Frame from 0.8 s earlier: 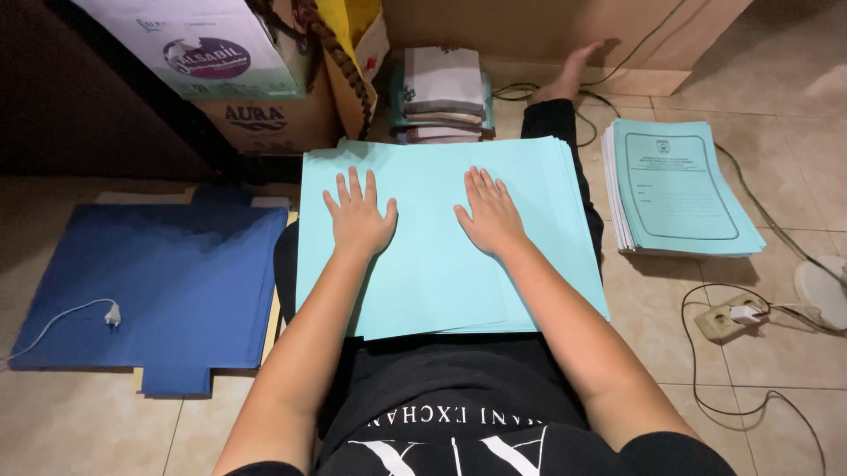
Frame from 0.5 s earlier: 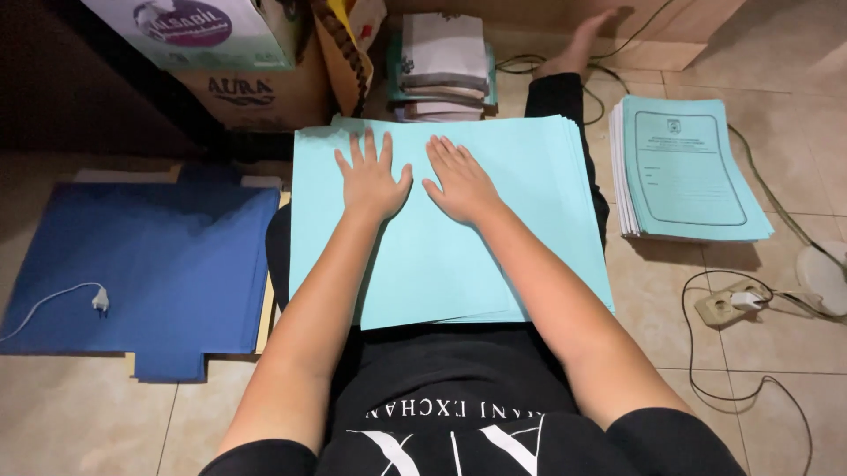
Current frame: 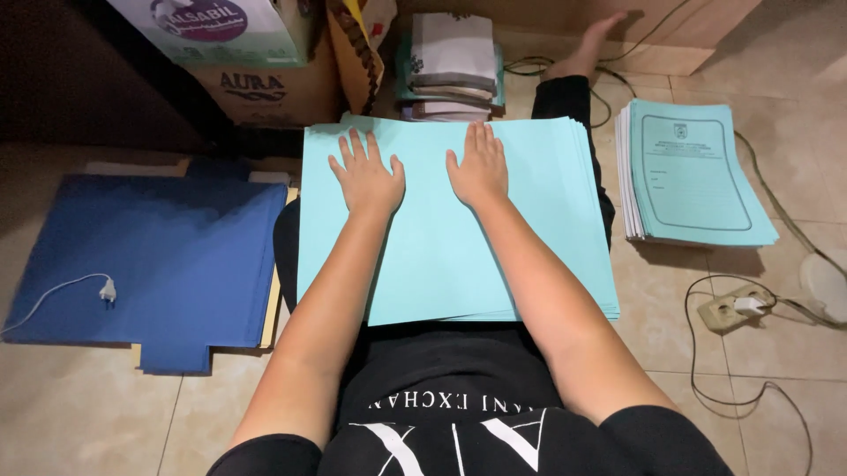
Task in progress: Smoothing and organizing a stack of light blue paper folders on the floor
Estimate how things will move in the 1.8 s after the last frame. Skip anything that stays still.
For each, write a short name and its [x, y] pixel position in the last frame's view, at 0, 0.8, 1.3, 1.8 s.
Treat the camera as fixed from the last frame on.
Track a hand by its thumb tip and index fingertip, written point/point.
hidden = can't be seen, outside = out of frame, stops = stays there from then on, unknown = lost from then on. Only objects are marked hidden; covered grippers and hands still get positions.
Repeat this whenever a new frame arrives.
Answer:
left hand: [394, 158]/[369, 138] [399, 169]/[373, 146] [410, 162]/[391, 134] [390, 157]/[366, 135]
right hand: [449, 152]/[472, 130] [462, 172]/[476, 144] [416, 165]/[422, 132] [451, 157]/[474, 135]

